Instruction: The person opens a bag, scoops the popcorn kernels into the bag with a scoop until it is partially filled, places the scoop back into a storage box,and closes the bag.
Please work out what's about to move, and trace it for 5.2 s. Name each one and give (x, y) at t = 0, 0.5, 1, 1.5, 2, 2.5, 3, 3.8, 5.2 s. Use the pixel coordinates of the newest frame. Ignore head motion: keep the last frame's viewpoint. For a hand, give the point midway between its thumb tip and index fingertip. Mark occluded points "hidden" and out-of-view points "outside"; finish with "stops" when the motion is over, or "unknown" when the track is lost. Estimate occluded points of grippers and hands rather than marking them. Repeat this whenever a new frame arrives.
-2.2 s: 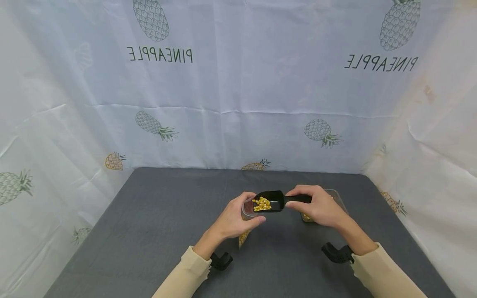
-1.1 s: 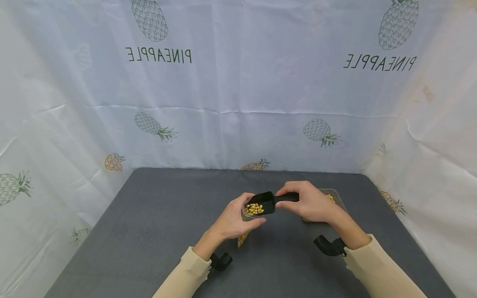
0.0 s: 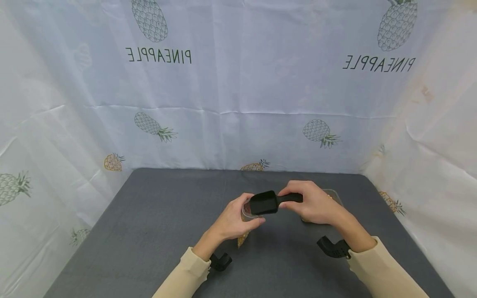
black plastic scoop: (271, 201) (283, 199) (298, 200) (321, 202) (335, 204) (342, 206) (341, 207) (335, 208) (321, 205)
right hand: (280, 206) (293, 202) (310, 203) (333, 205) (347, 208) (353, 211) (352, 210) (344, 212) (327, 209)

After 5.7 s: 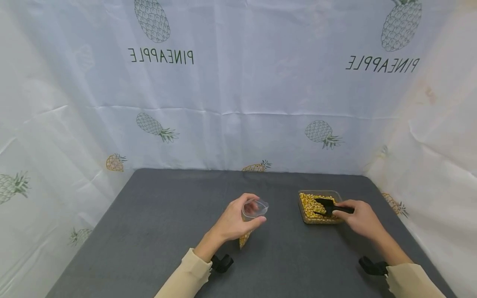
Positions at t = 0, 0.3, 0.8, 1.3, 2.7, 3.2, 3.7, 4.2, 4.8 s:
black plastic scoop: (329, 208) (333, 208) (340, 208) (342, 208) (307, 197) (295, 194) (286, 196) (278, 201) (274, 202)
right hand: (336, 211) (341, 213) (350, 213) (353, 213) (318, 201) (306, 198) (297, 199) (289, 205) (284, 206)

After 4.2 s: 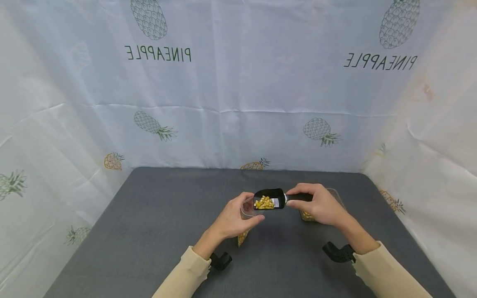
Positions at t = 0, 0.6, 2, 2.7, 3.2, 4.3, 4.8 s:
black plastic scoop: (277, 199) (272, 200) (278, 199) (295, 197) (307, 199) (331, 203) (338, 205)
right hand: (287, 203) (282, 204) (288, 202) (306, 200) (319, 202) (342, 207) (349, 209)

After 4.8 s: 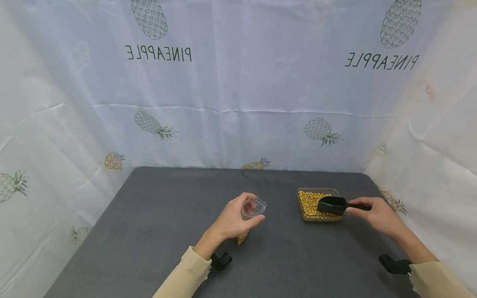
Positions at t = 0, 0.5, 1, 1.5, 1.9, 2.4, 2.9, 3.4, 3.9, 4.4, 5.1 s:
black plastic scoop: (338, 205) (342, 205) (340, 206) (336, 206) (333, 206) (325, 205) (330, 206) (337, 207) (339, 206) (336, 202) (323, 199)
right hand: (350, 209) (353, 209) (350, 210) (345, 211) (341, 211) (333, 208) (339, 210) (347, 211) (351, 211) (348, 207) (336, 204)

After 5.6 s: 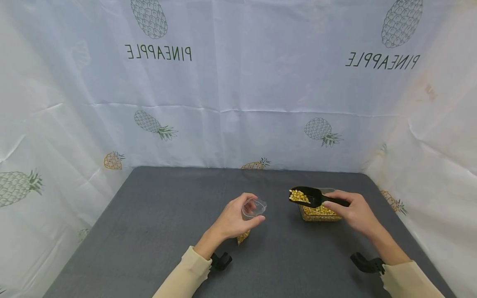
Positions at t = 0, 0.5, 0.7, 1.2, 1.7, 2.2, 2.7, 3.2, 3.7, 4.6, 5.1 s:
black plastic scoop: (313, 197) (302, 194) (297, 195) (287, 197) (278, 200) (274, 202) (271, 202) (270, 203) (271, 203) (271, 202) (279, 199)
right hand: (326, 202) (315, 198) (309, 198) (299, 199) (289, 203) (284, 205) (281, 206) (279, 205) (279, 206) (279, 206) (289, 204)

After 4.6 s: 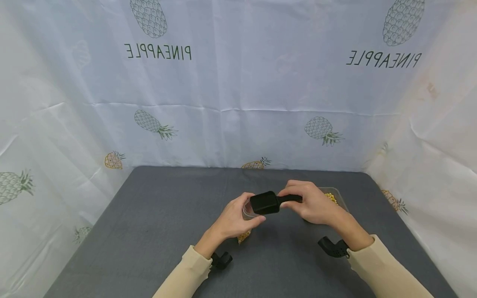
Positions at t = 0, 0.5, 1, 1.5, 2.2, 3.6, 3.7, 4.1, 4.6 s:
black plastic scoop: (271, 202) (280, 199) (294, 200) (308, 198) (327, 201) (344, 204) (342, 205) (336, 206) (327, 205)
right hand: (280, 205) (290, 203) (304, 204) (321, 202) (339, 204) (356, 208) (353, 208) (345, 210) (334, 208)

